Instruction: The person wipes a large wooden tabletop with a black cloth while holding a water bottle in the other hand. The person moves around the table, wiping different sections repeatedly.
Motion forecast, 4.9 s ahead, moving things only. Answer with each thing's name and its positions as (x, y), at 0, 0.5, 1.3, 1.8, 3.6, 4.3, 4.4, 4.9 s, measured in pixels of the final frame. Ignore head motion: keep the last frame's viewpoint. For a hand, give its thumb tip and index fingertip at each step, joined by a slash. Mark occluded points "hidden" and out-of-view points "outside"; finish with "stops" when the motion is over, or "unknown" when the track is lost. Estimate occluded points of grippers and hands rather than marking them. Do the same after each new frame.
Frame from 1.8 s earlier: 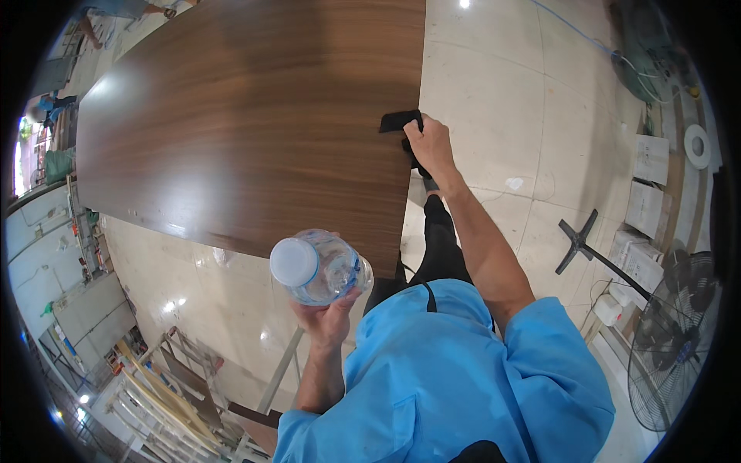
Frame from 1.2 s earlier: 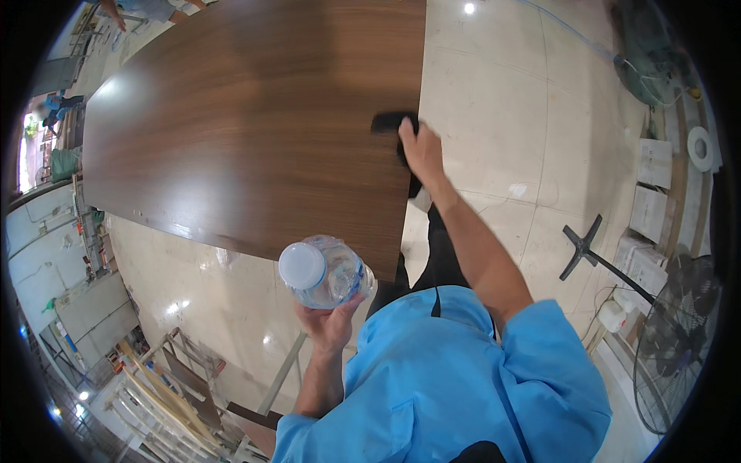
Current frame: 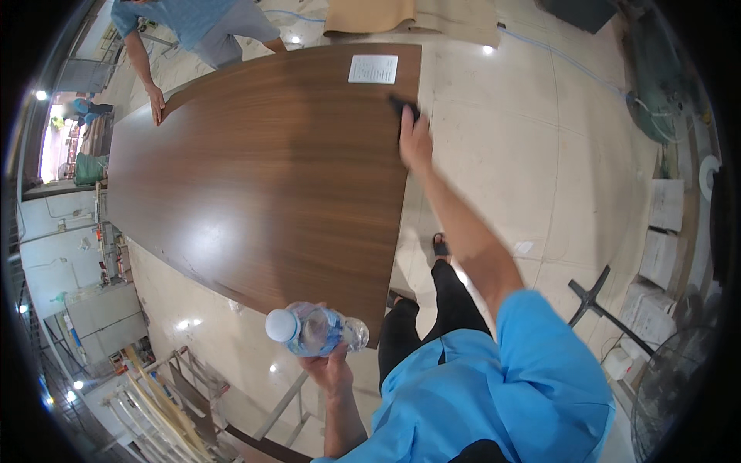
clear plastic water bottle: (317, 330) (317, 317) (348, 226) (359, 233) (453, 108) (466, 123) (464, 124) (440, 141)
black cloth: (404, 112) (408, 118) (411, 88) (405, 55) (288, 80) (318, 90) stops
left hand: (345, 344)/(308, 312) (341, 332)/(309, 304) (382, 228)/(336, 220) (392, 234)/(351, 231) (470, 80)/(442, 127) (482, 95)/(453, 134) (481, 97)/(452, 136) (464, 115)/(433, 158)
right hand: (405, 115)/(421, 115) (411, 116)/(425, 120) (412, 66)/(416, 71) (411, 35)/(408, 50) (301, 83)/(307, 87) (343, 78)/(326, 80) (323, 78)/(309, 80) (310, 96)/(296, 99)

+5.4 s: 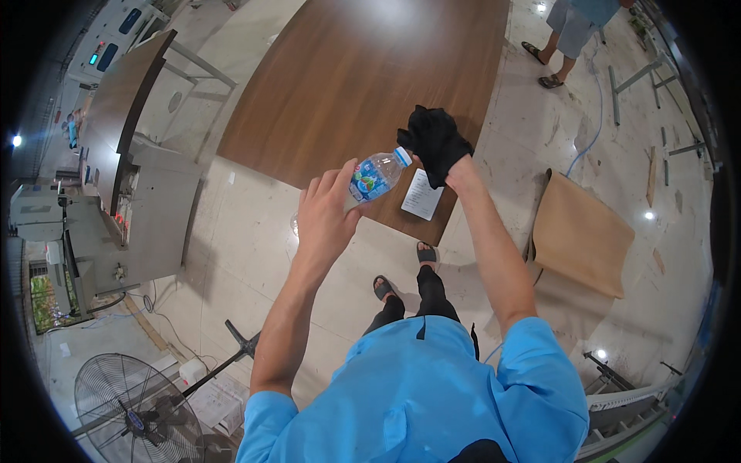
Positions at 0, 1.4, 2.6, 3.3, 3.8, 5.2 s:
clear plastic water bottle: (361, 184) (368, 241) (361, 248) (377, 244) (391, 233) (447, 144)
black cloth: (434, 141) (429, 54) (469, 112) (445, 144) (418, 215) (474, 62)
left hand: (362, 206)/(352, 162) (385, 256)/(354, 225) (379, 267)/(357, 235) (397, 268)/(375, 229) (420, 256)/(377, 208) (474, 160)/(430, 136)
right hand: (418, 134)/(415, 128) (391, 132)/(387, 114) (479, 112)/(484, 114) (465, 135)/(465, 144) (440, 198)/(441, 199) (481, 71)/(482, 82)

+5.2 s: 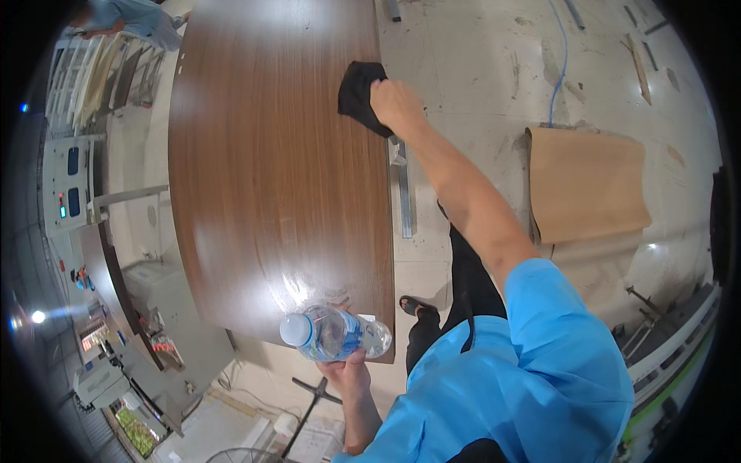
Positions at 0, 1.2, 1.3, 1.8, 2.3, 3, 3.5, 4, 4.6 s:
clear plastic water bottle: (335, 333) (352, 308) (353, 308) (332, 291) (332, 250) (329, 246) (320, 279) (331, 286) (324, 297)
black cloth: (362, 96) (384, 197) (385, 182) (355, 153) (365, 174) (369, 165) (389, 185) (390, 124) (391, 212)
left hand: (363, 350)/(321, 317) (384, 319)/(337, 294) (386, 318)/(339, 295) (357, 302)/(318, 280) (345, 259)/(314, 234) (338, 260)/(311, 236) (334, 290)/(301, 272) (351, 304)/(311, 279) (349, 311)/(306, 284)
right hand: (376, 106)/(387, 116) (397, 196)/(396, 188) (396, 170)/(396, 165) (384, 171)/(364, 153) (386, 180)/(366, 160) (375, 137)/(366, 105) (386, 154)/(383, 142) (402, 131)/(410, 132) (395, 175)/(404, 162)

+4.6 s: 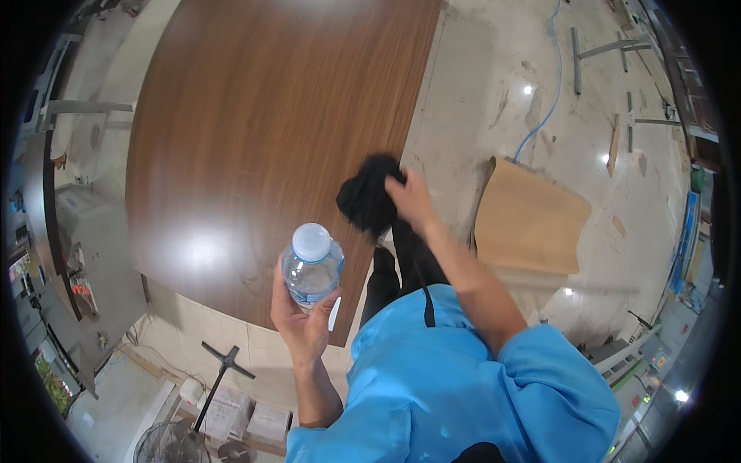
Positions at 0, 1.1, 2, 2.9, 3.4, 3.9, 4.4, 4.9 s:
clear plastic water bottle: (311, 269) (311, 277) (325, 276) (345, 216) (363, 160) (349, 98) (343, 60) (349, 60)
black cloth: (370, 194) (399, 154) (401, 126) (417, 38) outside (403, 10) outside (399, 10)
left hand: (340, 288)/(290, 251) (343, 299)/(288, 259) (354, 300)/(301, 255) (375, 234)/(326, 196) (399, 169)/(336, 150) (364, 116)/(322, 92) (354, 75)/(324, 49) (362, 74)/(331, 49)
right hand: (389, 161)/(397, 151) (405, 134)/(409, 121) (405, 117)/(406, 126) (423, 19)/(429, 28) outside (407, 12)/outside (427, 9)/outside (395, 14)/(391, 3)

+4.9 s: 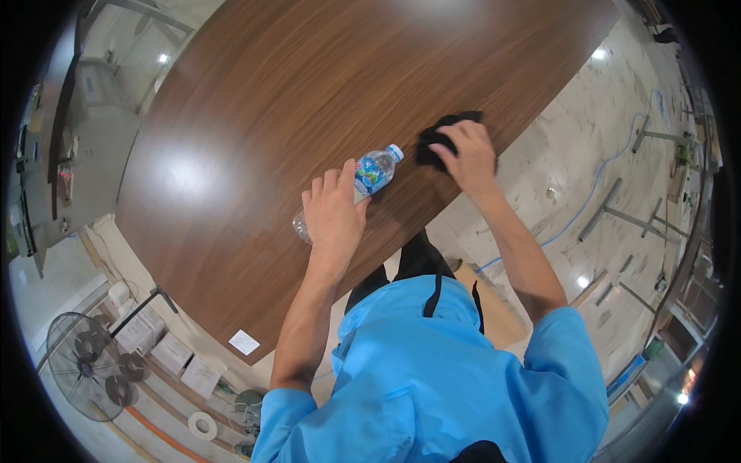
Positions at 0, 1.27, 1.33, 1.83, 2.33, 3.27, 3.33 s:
clear plastic water bottle: (360, 183) (357, 270) (357, 271) (358, 270) (364, 270) (359, 280) (360, 281)
black cloth: (447, 140) (444, 152) (455, 141) (444, 144) (425, 160) (491, 153) (500, 141)
left hand: (364, 202)/(350, 162) (371, 297)/(333, 248) (371, 299)/(334, 250) (373, 296)/(336, 247) (378, 296)/(343, 247) (374, 306)/(340, 257) (376, 305)/(342, 256)
right hand: (440, 141)/(445, 127) (436, 125)/(449, 125) (443, 121)/(455, 122) (436, 121)/(448, 121) (434, 114)/(446, 112) (504, 119)/(510, 121) (505, 119)/(510, 121)

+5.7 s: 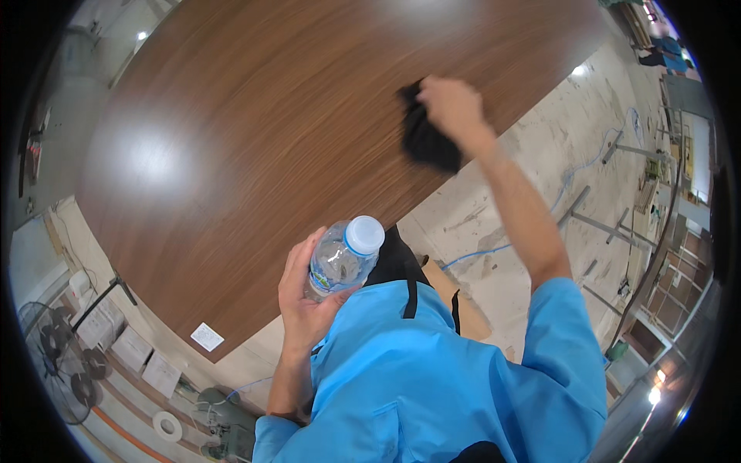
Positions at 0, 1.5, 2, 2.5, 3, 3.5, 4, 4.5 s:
clear plastic water bottle: (343, 258) (250, 303) (269, 266) (329, 231) (363, 206) (401, 194) (444, 164) (455, 122)
black cloth: (427, 131) (210, 47) (339, 154) (416, 164) (366, 184) (387, 164) (528, 58) (437, 129)
left hand: (356, 289)/(321, 235) (282, 311)/(233, 280) (296, 284)/(257, 241) (351, 265)/(320, 208) (374, 242)/(358, 185) (409, 233)/(398, 174) (455, 197)/(437, 145) (470, 157)/(449, 103)
right hand: (428, 90)/(433, 88) (219, 70)/(224, 48) (354, 164)/(360, 128) (418, 153)/(456, 148) (381, 177)/(392, 171) (411, 153)/(410, 155) (539, 59)/(534, 75) (448, 113)/(448, 116)

